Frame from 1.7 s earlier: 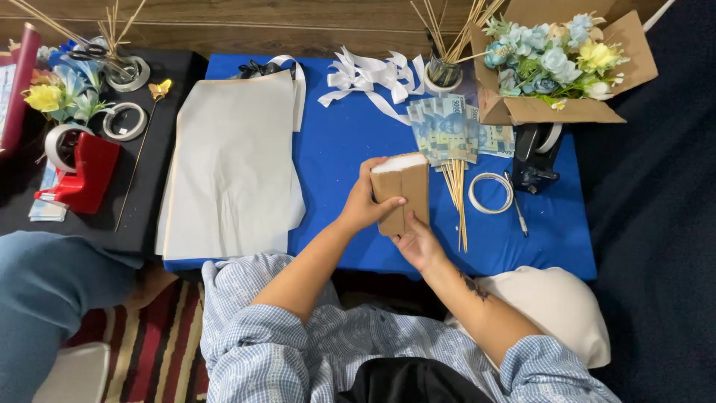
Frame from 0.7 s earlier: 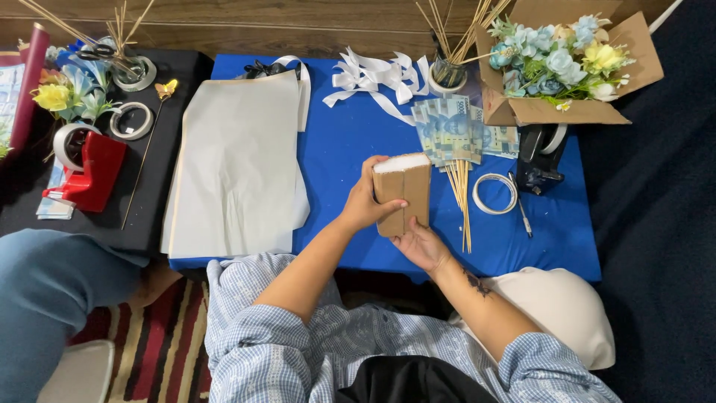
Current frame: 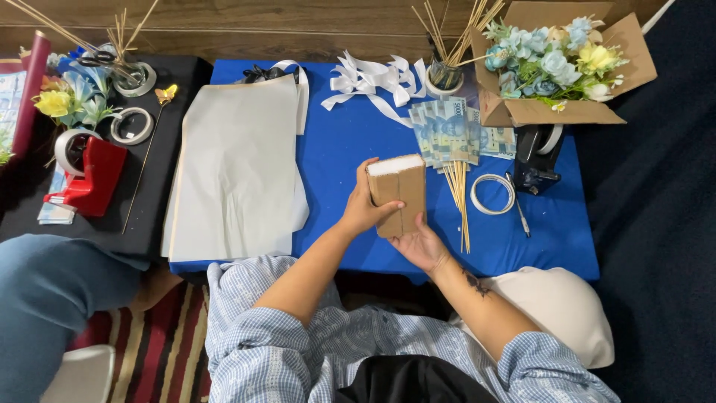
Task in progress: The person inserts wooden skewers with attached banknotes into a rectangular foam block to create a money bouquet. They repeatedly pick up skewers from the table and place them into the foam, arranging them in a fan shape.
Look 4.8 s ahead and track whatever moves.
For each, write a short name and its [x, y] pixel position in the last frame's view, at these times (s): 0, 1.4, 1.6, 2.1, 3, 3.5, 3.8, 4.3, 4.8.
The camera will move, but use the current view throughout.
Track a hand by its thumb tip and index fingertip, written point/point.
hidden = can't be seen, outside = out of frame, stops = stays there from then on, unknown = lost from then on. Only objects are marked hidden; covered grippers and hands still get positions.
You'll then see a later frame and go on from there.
cardboard-wrapped foam block: [398, 195] [372, 183] stops
bunch of banknote skewers: [453, 148] [467, 139] [464, 139] [457, 142] [465, 135] stops
left hand: [406, 204]/[376, 156] [381, 191]/[356, 159] stops
right hand: [422, 206]/[399, 201] [470, 195]/[480, 193] [467, 197]/[473, 193] [467, 191]/[472, 190] [477, 181]/[474, 191] [479, 182]/[484, 184] [476, 188]/[493, 179] [444, 197]/[453, 196] [454, 193]/[454, 194]

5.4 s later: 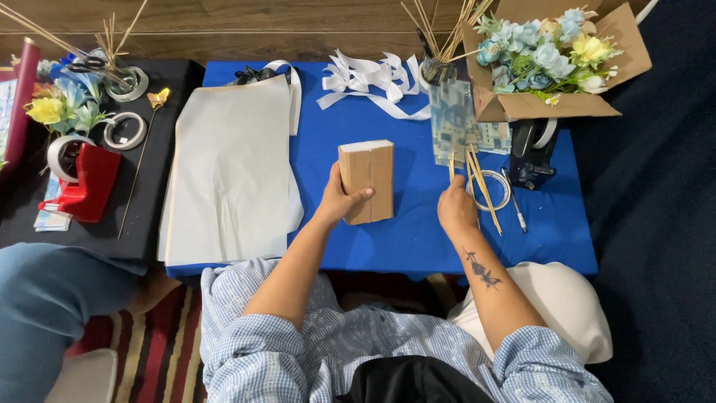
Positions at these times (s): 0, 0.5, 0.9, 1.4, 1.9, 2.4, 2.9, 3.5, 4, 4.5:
cardboard-wrapped foam block: [367, 181] [375, 182] [383, 184] [392, 188] [394, 189] [392, 188] [390, 187] [392, 191] [393, 198] [398, 205]
bunch of banknote skewers: [449, 137] [440, 145] [436, 140] [449, 145] [452, 144] [446, 140] [437, 139] [432, 143] stops
skewer with blue banknote: hidden hidden hidden hidden hidden hidden hidden [429, 141] [463, 116] [440, 69]
left hand: [375, 191]/[351, 160] [380, 197]/[359, 165] [395, 210]/[367, 178] [403, 212]/[373, 186] [407, 215]/[375, 190] [403, 215]/[372, 191] [398, 211]/[369, 191] [391, 211]/[369, 175] [386, 214]/[374, 188] [398, 224]/[378, 190]
right hand: [449, 192]/[455, 185] [441, 183]/[451, 189] [422, 191]/[436, 180] [430, 190]/[441, 185] [436, 191]/[444, 185] [437, 187]/[445, 185] [443, 186]/[447, 191] [436, 186]/[441, 184] [444, 175]/[449, 174] [410, 151]/[419, 146]

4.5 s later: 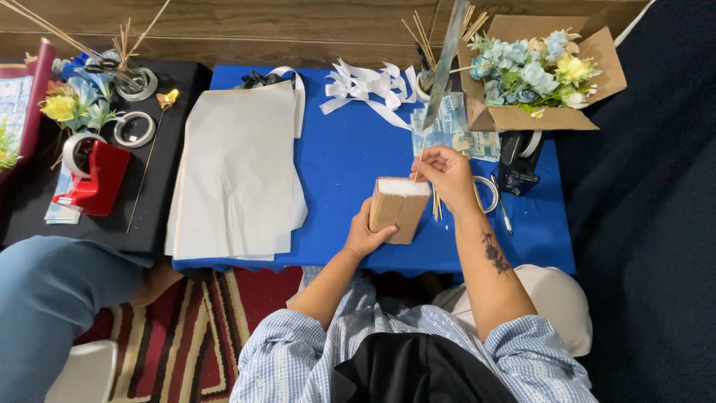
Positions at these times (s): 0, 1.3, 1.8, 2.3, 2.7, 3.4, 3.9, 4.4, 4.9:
skewer with blue banknote: [440, 90] [458, 141] hidden hidden hidden hidden hidden hidden hidden
skewer with blue banknote: hidden hidden [461, 142] [470, 124] [479, 92] [491, 59] [480, 55] stops
right hand: [411, 162]/[419, 157] [468, 185]/[473, 181] [478, 186]/[483, 186] [488, 186]/[486, 183] [471, 180]/[470, 172] [446, 143]/[446, 143] [436, 147]/[437, 148] stops

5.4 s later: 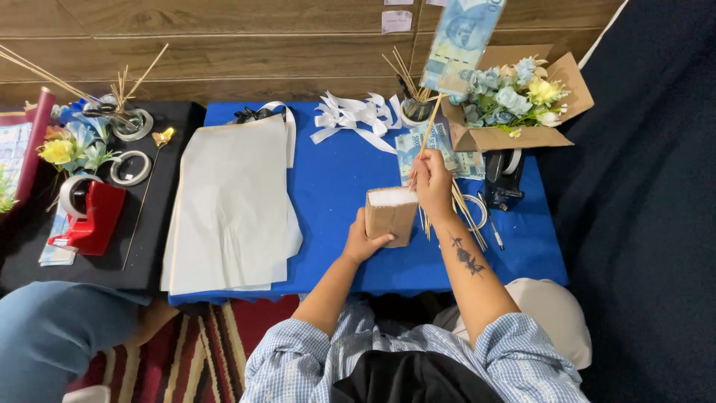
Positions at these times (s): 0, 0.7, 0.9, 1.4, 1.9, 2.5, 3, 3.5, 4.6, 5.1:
skewer with blue banknote: [453, 65] [451, 74] [455, 73] [481, 72] [475, 73] [460, 75] [460, 77] [461, 80] [461, 94] [457, 103]
right hand: [418, 158]/[418, 160] [418, 164]/[419, 164] [419, 162]/[419, 163] [431, 156]/[429, 157] [427, 159]/[426, 160] [419, 163]/[419, 165] [418, 167]/[420, 167] [422, 153]/[422, 156] [417, 171]/[418, 176] [414, 174]/[415, 179]

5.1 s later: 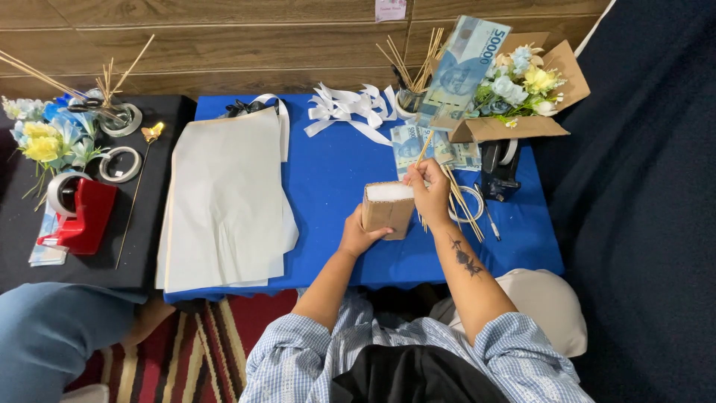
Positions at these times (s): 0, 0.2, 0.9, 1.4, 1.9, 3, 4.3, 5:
right hand: [411, 166]/[411, 171] [410, 167]/[405, 170] [405, 176]/[409, 175] [406, 175]/[408, 176] [407, 174]/[411, 179] [408, 175]/[412, 174] [463, 202]/[468, 199] [459, 202]/[462, 201]

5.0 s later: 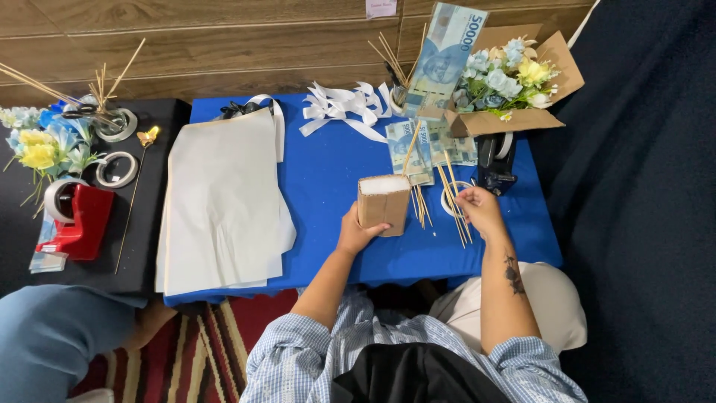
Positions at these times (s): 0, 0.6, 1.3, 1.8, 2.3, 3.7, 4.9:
skewer with blue banknote: [440, 79] [440, 79] [453, 92] [454, 93] [451, 92] [456, 93] [459, 92]
skewer with blue banknote: [441, 146] [447, 125] [438, 52] [446, 45] [440, 47] [433, 51] [436, 61]
right hand: [455, 198]/[458, 197] [441, 197]/[446, 194] [418, 141]/[419, 134] [412, 141]/[414, 135] [406, 142]/[409, 134] [406, 149]/[408, 143] [405, 160]/[401, 153]

